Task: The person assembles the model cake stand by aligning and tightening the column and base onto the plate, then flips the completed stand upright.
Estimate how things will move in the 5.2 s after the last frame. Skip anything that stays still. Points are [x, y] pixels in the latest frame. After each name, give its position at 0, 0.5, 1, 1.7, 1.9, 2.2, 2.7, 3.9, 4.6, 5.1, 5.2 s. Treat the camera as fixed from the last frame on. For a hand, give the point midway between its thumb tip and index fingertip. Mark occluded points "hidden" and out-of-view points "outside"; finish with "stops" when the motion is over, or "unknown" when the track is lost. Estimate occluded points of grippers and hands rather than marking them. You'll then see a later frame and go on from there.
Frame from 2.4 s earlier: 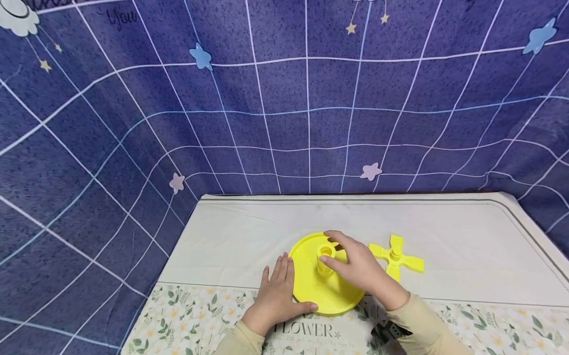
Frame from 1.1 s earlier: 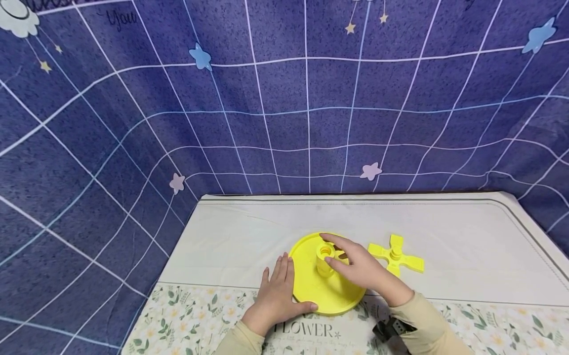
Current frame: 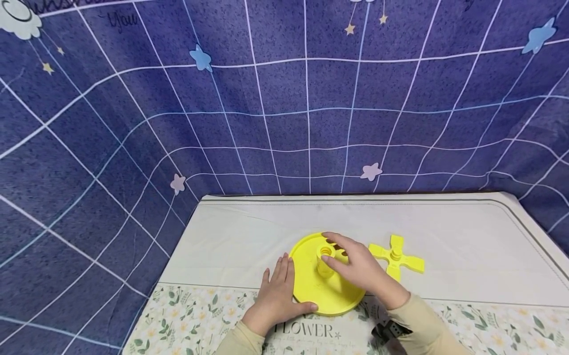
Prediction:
yellow cross-shaped base: [396, 257] [396, 257] [396, 257] [396, 257] [396, 257] [396, 257] [396, 257] [397, 257] [394, 254] [391, 247] [386, 247]
right hand: [316, 247] [315, 251] [315, 251] [315, 249] [315, 250] [314, 250] [315, 251] [400, 254] [412, 259] [394, 236] [388, 233]

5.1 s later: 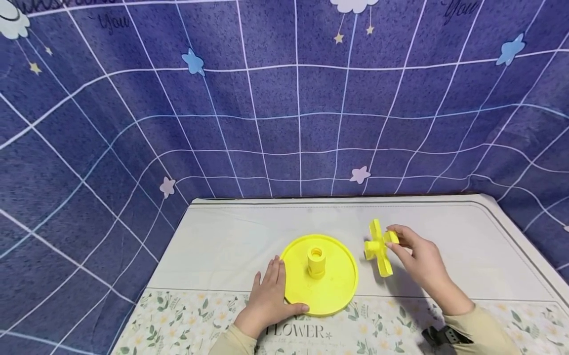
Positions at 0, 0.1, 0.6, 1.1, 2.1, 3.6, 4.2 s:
yellow cross-shaped base: [380, 247] [375, 246] [342, 243] [316, 242] [314, 249] stops
right hand: [382, 236] [377, 233] [340, 233] [307, 250] [306, 241] [331, 266] [333, 257]

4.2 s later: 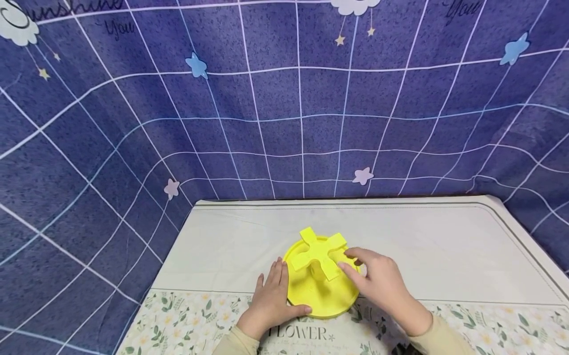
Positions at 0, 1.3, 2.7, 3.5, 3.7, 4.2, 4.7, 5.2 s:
right hand: [336, 258] [332, 269] [339, 259] [331, 264] [339, 243] [337, 243] [336, 267] [324, 278]

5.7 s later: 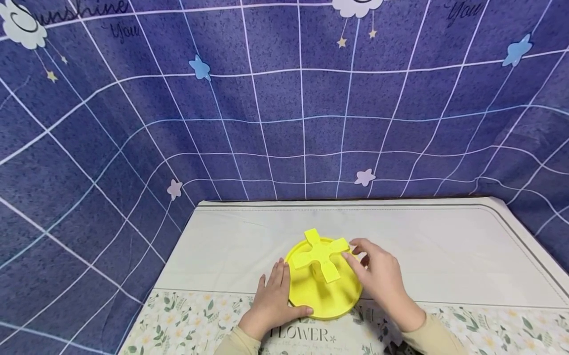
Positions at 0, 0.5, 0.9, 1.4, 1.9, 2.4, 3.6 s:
right hand: [339, 251] [339, 246] [339, 246] [349, 248] [380, 250] [384, 250] unknown

